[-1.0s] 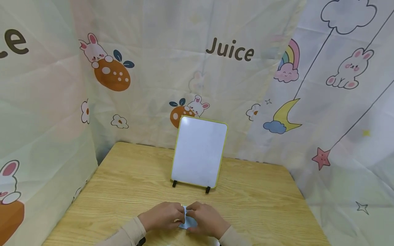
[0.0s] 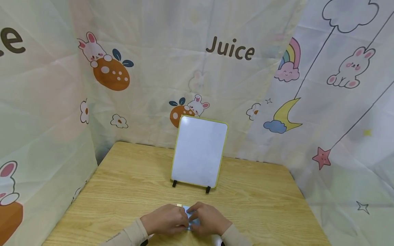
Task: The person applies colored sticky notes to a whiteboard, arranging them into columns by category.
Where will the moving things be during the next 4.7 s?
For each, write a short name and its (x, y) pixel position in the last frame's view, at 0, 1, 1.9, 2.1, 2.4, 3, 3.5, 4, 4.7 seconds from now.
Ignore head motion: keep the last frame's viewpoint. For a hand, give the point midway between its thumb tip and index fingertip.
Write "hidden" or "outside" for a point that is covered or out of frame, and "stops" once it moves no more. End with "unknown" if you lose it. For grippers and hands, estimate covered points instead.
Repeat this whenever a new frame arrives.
light blue square sticky note: (191, 218) (189, 212) (188, 211) (188, 211) (188, 210) (189, 210) (189, 208) stops
left hand: (184, 231) (192, 238) (195, 233) (195, 232) (195, 232) (197, 230) (196, 230) (199, 232) (200, 233)
right hand: (191, 226) (191, 216) (192, 211) (192, 210) (191, 209) (194, 209) (197, 209) (192, 206) (192, 203)

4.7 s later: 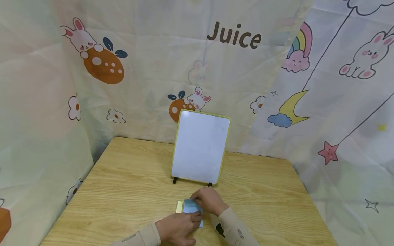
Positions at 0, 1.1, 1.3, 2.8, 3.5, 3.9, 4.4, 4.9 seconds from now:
light blue square sticky note: (192, 205) (191, 199) (191, 197) (196, 188) (201, 186) (202, 189) (203, 174) (205, 150)
left hand: (201, 233) (200, 237) (201, 237) (195, 190) (195, 184) (198, 187) (198, 181) (200, 155)
right hand: (193, 202) (192, 197) (192, 195) (196, 191) (206, 183) (209, 188) (210, 166) (214, 141)

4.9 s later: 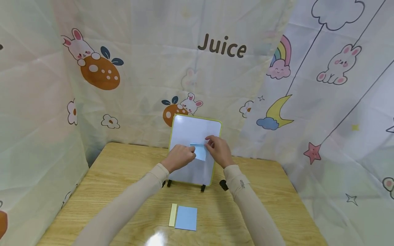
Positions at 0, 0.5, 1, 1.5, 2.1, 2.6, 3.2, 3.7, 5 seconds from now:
left hand: (193, 157) (196, 152) (196, 152) (201, 142) (200, 134) (203, 127) (200, 125) (198, 125) (191, 139)
right hand: (207, 143) (209, 137) (209, 137) (209, 136) (207, 135) (207, 126) (206, 126) (211, 127) (211, 146)

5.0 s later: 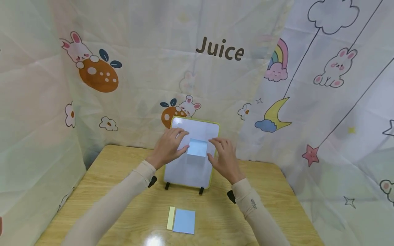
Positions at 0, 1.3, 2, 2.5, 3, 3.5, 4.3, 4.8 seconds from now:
light blue square sticky note: (184, 221) (184, 221) (182, 223) (183, 223) (183, 217) (183, 215) (184, 213) (184, 209)
left hand: (189, 141) (182, 228) (180, 227) (181, 219) (184, 238) (186, 233) (189, 233) (187, 237)
right hand: (209, 148) (184, 228) (186, 225) (186, 224) (190, 220) (191, 219) (189, 212) (187, 207)

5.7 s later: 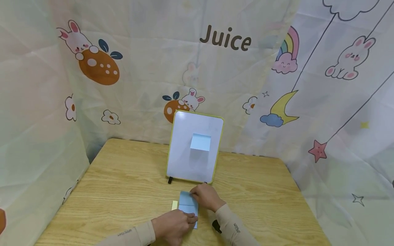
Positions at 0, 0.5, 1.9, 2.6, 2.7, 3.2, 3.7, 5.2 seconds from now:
light blue square sticky note: (188, 199) (188, 193) (196, 189) (198, 189) (198, 187) (196, 166) (196, 162) (199, 164)
left hand: (190, 234) (191, 234) (192, 187) (193, 191) (193, 191) (192, 173) (193, 169) (199, 166)
right hand: (191, 197) (192, 193) (199, 185) (199, 189) (199, 185) (203, 157) (207, 154) (207, 153)

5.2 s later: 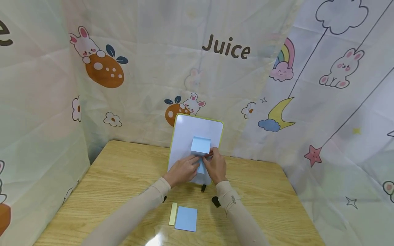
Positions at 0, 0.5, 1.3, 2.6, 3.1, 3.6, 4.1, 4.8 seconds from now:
left hand: (199, 168) (199, 167) (198, 166) (196, 166) (192, 165) (190, 165) (176, 193) (168, 219)
right hand: (207, 155) (206, 155) (200, 164) (205, 164) (211, 165) (210, 166) (184, 194) (171, 222)

